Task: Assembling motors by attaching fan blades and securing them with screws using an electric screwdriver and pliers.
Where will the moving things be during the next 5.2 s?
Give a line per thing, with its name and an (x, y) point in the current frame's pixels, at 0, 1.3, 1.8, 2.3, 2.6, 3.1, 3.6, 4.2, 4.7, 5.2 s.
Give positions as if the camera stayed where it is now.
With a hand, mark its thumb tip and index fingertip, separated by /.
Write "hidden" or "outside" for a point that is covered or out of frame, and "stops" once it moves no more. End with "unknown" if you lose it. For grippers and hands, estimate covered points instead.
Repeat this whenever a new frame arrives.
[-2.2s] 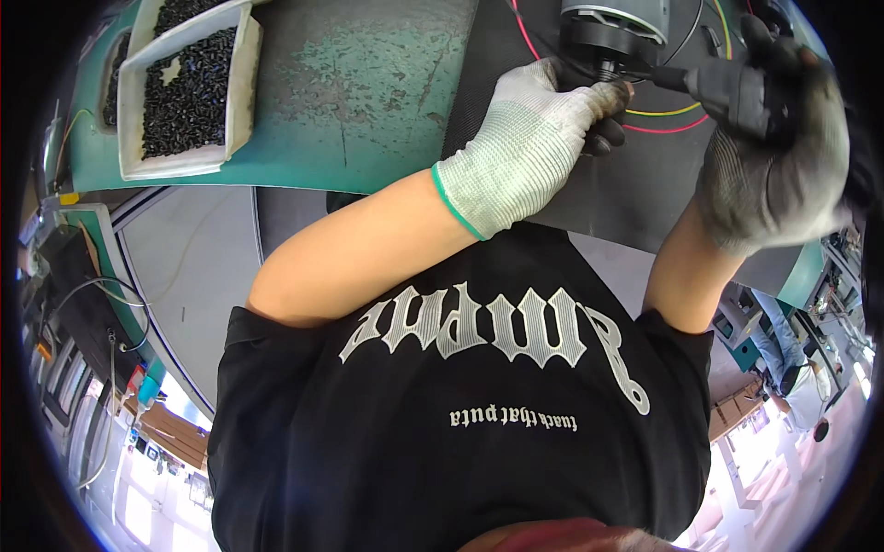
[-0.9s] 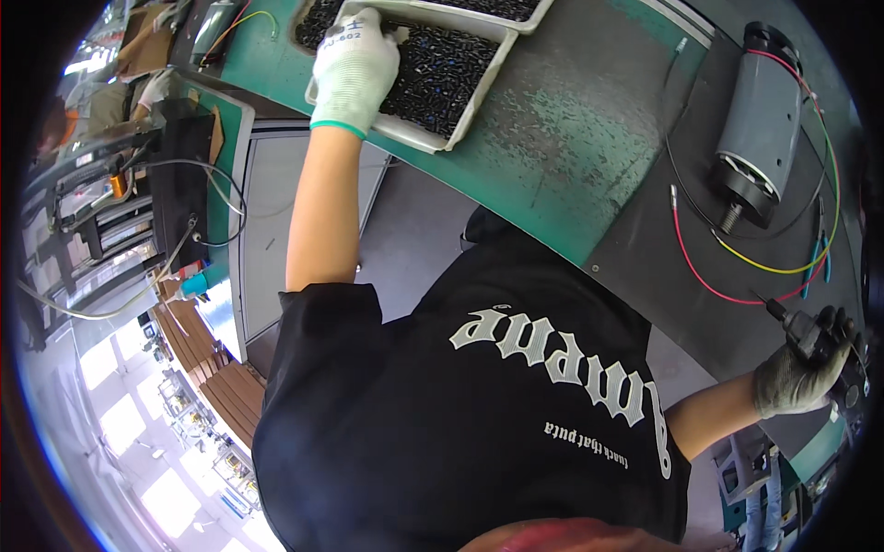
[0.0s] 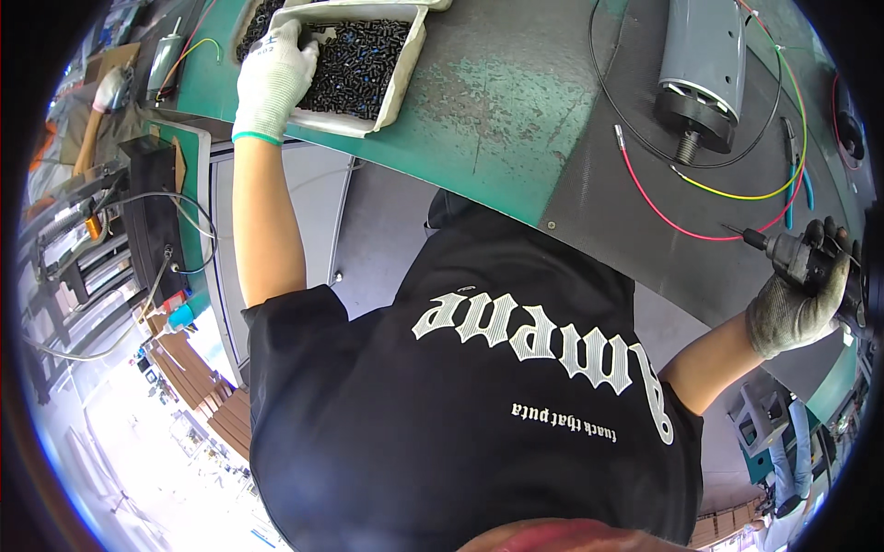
electric screwdriver: (801, 262) (837, 304) (826, 311) (815, 281) (808, 199) (801, 205) (795, 146) hidden hidden hidden
blue-handled pliers: (794, 168) (794, 168) (794, 168) (794, 168) (794, 168) (794, 168) (794, 168) (794, 168) (831, 195) hidden
grey motor with fan and wires: (704, 58) (704, 58) (704, 58) (704, 58) (700, 100) (709, 110) (696, 79) (687, 78) (713, 65) (713, 65)
left hand: (309, 44)/(295, 33) (703, 176)/(718, 199) (697, 197)/(702, 206) (698, 163)/(708, 225) (686, 141)/(703, 158) (701, 165)/(701, 174) (689, 150)/(689, 163) (674, 164)/(655, 144) (237, 50)/(235, 43) (264, 16)/(254, 1)

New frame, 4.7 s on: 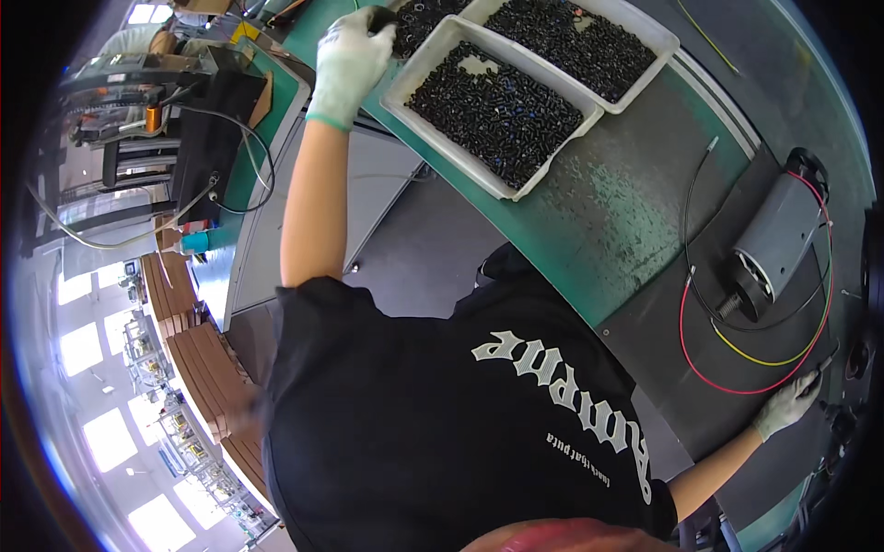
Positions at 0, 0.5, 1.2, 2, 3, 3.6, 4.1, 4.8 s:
blue-handled pliers: (820, 370) hidden hidden (798, 368) (783, 350) (826, 260) (814, 455) (824, 369)
grey motor with fan and wires: (779, 237) (779, 237) (779, 237) (779, 237) (779, 237) (769, 223) (767, 376) (746, 374)
left hand: (393, 26)/(392, 17) (422, 3)/outside outside (791, 305)/(792, 299) (780, 287)/(777, 283) (823, 187)/(787, 153) (742, 455)/(849, 382) (731, 458)/(811, 405)
right hand: (812, 370)/(821, 368) (804, 379)/(815, 373) (793, 396)/(801, 383) (785, 378)/(827, 350) (773, 373)/(809, 339) (816, 267)/(810, 264) (792, 485)/(835, 424) (817, 367)/(841, 360)

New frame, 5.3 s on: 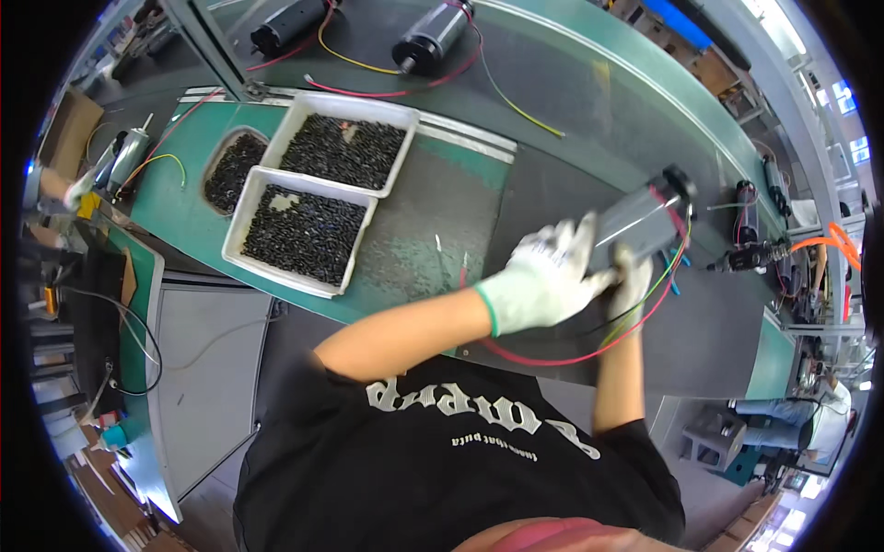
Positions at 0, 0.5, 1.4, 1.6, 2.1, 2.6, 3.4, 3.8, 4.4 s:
electric screwdriver: (749, 257) (749, 257) (749, 257) (749, 257) (749, 257) (746, 245) (699, 317) (699, 312) (658, 325)
grey motor with fan and wires: (635, 225) (627, 66) (670, 127) (670, 127) (670, 127) (670, 127) hidden hidden hidden
grey motor with fan and wires: (432, 36) (432, 36) (546, 116) (566, 186) (582, 212) stops
left hand: (612, 278)/(591, 215) (496, 326)/(490, 305) (448, 342)/(442, 318) (320, 167)/(311, 156) (330, 124)/(325, 111) (319, 116)/(311, 108) (574, 272)/(600, 272) (577, 264)/(590, 281) (589, 304)/(591, 328)
right hand: (626, 233)/(618, 219) (607, 69)/(616, 59) (582, 160)/(593, 178) (565, 259)/(565, 267) (625, 314)/(615, 301) (737, 247)/(738, 230) (746, 316)/(761, 264) (737, 307)/(749, 262) (719, 297)/(729, 255)

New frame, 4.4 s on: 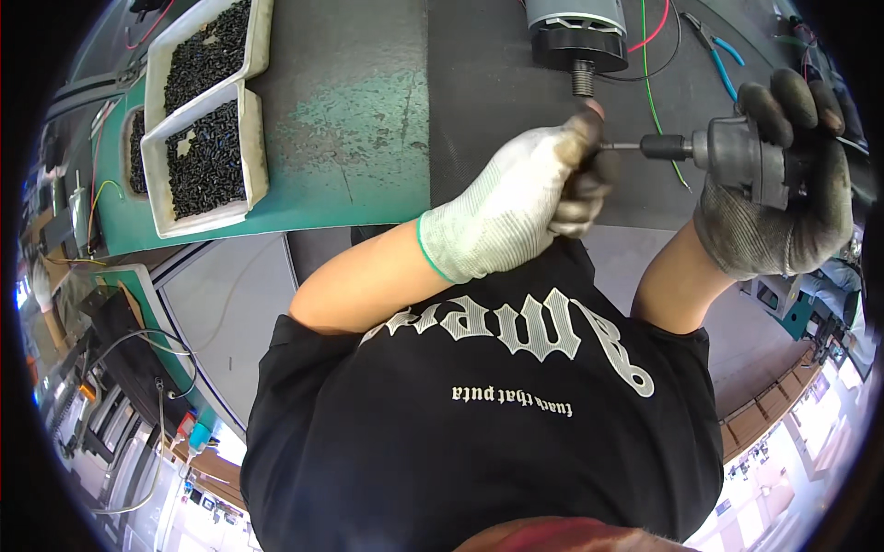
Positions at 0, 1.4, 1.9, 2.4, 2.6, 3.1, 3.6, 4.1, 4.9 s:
electric screwdriver: (753, 160) (712, 79) (704, 67) (772, 90) (772, 125) (767, 141) (803, 176) (769, 180) (719, 91)
grey motor with fan and wires: (576, 22) (576, 26) (577, 26) outside outside outside outside outside (576, 25)
left hand: (602, 110)/(618, 153) (583, 92)/(592, 90) (588, 84)/(596, 88) (585, 88)/(605, 118) (268, 103)/(263, 108) (168, 143)/(154, 144) (565, 62)/(616, 69) (609, 129)/(625, 138) (576, 89)/(594, 95)

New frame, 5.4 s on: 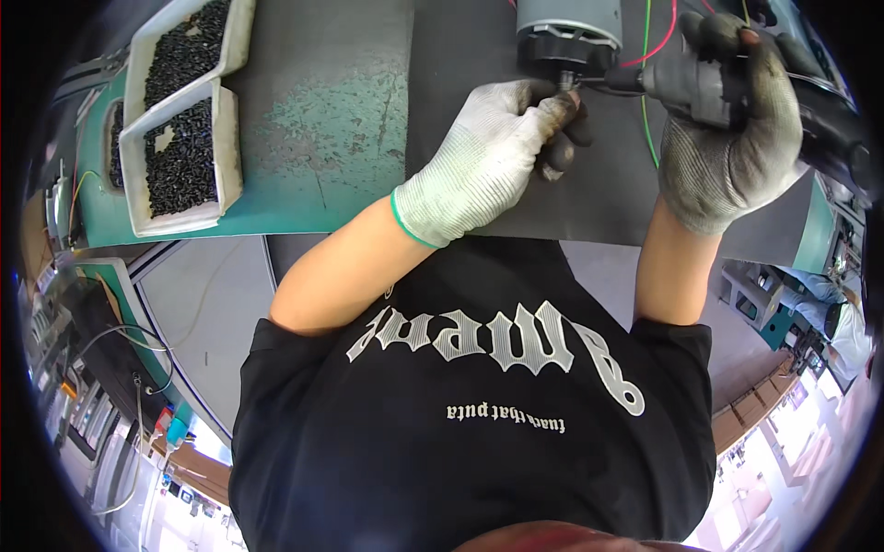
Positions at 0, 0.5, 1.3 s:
electric screwdriver: (698, 87) (815, 167) (816, 107)
blue-handled pliers: (704, 56) (704, 56) (729, 65)
grey motor with fan and wires: (569, 25) outside outside
left hand: (572, 100)/(577, 124) (521, 147)/(504, 125) (114, 139)/(108, 135)
right hand: (785, 82)/(758, 33) (800, 132)/(832, 161) (726, 82)/(739, 73)

